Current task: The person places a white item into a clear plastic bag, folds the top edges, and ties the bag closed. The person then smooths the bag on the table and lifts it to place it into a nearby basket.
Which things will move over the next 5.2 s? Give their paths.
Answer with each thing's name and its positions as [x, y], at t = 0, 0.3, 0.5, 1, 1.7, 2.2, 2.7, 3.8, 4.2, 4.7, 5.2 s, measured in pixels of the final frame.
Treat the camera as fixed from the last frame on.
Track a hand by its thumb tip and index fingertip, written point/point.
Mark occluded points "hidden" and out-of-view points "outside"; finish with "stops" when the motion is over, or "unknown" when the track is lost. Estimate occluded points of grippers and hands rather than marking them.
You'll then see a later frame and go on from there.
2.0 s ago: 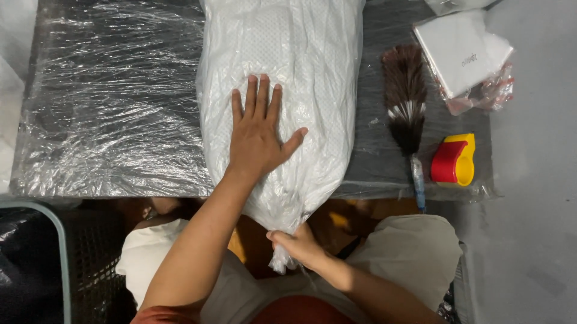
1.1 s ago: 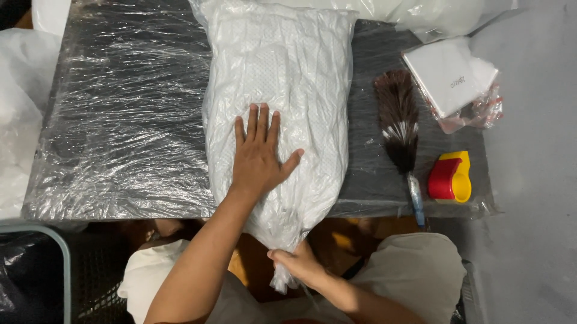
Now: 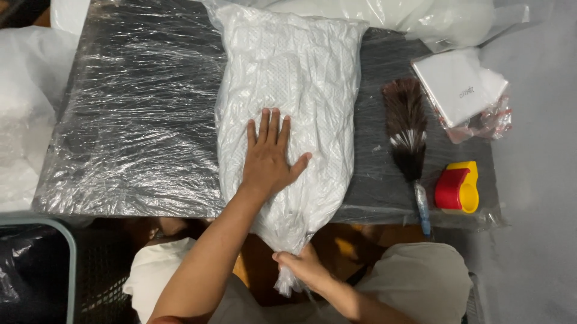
white pillow in clear plastic bag: [288, 124] [291, 124] [287, 126] [289, 122] [288, 126] [283, 117] [275, 117] [280, 120] [291, 121] [300, 123] [293, 123]
left hand: [310, 154]/[287, 116] [231, 106]/[219, 101] [222, 108]/[224, 123] [220, 87]/[222, 104] [211, 51]/[215, 50] [345, 75]/[340, 69] [357, 102]/[358, 101] [342, 118]/[340, 116] [355, 125]/[361, 112] [322, 162]/[295, 120] [317, 161]/[291, 121]
right hand: [276, 255]/[279, 238] [275, 254]/[278, 239] [276, 255]/[278, 243] [277, 254]/[281, 234] [277, 259]/[283, 237] [275, 254]/[278, 232] [276, 257]/[275, 248] [282, 255]/[285, 233] [282, 251]/[297, 234] [288, 252]/[288, 243] [285, 252]/[287, 242]

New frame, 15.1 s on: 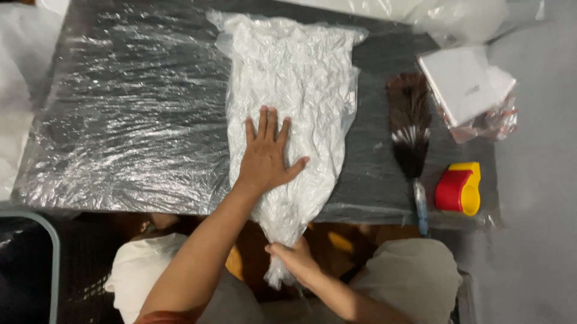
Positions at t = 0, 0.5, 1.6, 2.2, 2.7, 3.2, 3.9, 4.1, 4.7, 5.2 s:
white pillow in clear plastic bag: [290, 119] [291, 119] [290, 124] [293, 123] [295, 119] [295, 122] [290, 118] [292, 121] [293, 117] [300, 128]
left hand: [309, 158]/[288, 117] [365, 221]/[355, 173] [309, 54]/[278, 28] [314, 44]/[278, 34] [312, 47]/[283, 20] [343, 60]/[321, 44] [352, 43]/[332, 44] [324, 40]/[312, 18] [263, 59]/[228, 43] [275, 170]/[247, 171]
right hand: [270, 248]/[272, 239] [269, 249]/[269, 232] [265, 253]/[277, 228] [266, 255]/[276, 233] [267, 252]/[271, 233] [267, 253]/[270, 240] [265, 257]/[267, 244] [263, 254]/[270, 235] [268, 253]/[274, 236] [282, 246]/[285, 245]

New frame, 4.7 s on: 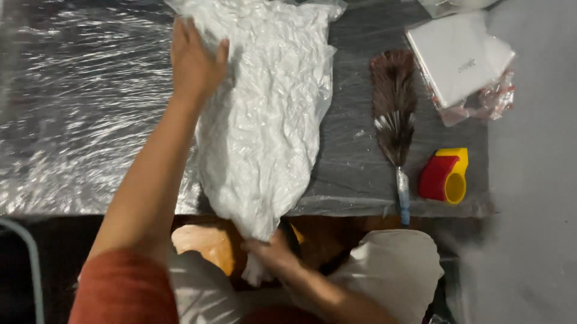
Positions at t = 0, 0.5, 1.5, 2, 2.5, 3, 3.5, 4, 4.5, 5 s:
white pillow in clear plastic bag: [263, 103] [266, 117] [265, 114] [266, 111] stops
vacuum hose with grey nozzle: hidden [293, 289] [283, 278] stops
left hand: [223, 39]/[185, 22] [241, 164]/[216, 164] [267, 174]/[253, 144] [263, 172]/[251, 143] stops
right hand: [246, 244]/[254, 225] [254, 240]/[259, 238] [248, 234]/[254, 230] [245, 233]/[253, 224] [243, 235]/[254, 221] [244, 235]/[256, 221] [245, 235]/[252, 225] [246, 234]/[256, 224] [245, 237]/[249, 232] [248, 236]/[254, 233]

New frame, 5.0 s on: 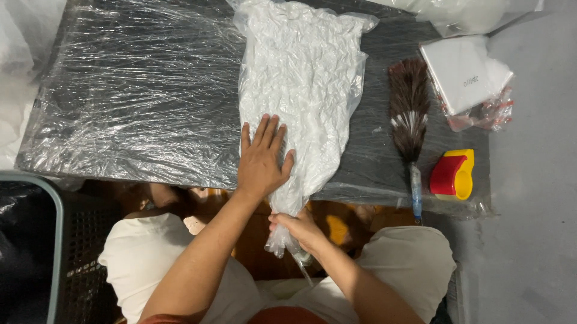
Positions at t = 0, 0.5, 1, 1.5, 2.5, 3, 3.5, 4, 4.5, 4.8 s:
white pillow in clear plastic bag: [300, 96] [300, 96] [299, 99] [299, 99] [299, 101] [302, 99] [312, 104] [317, 107] [319, 109] [314, 106]
vacuum hose with grey nozzle: [301, 256] [301, 256] [300, 254] [299, 253] [292, 259] [289, 262] [285, 258] [277, 234] [279, 239] [282, 247]
left hand: [293, 152]/[285, 126] [294, 151]/[285, 127] [293, 151]/[285, 125] [293, 150]/[284, 125] [266, 141]/[249, 145] [267, 216]/[273, 205] [293, 226]/[278, 218] [289, 240]/[279, 231] [291, 256]/[283, 263] [289, 272]/[280, 278]
right hand: [270, 217]/[274, 216] [271, 215]/[275, 215] [272, 215]/[274, 210] [274, 217]/[275, 209] [271, 210]/[275, 208] [266, 194]/[270, 198] [271, 190]/[269, 193] [276, 175]/[271, 182] [286, 173]/[278, 182] [283, 169]/[274, 179]

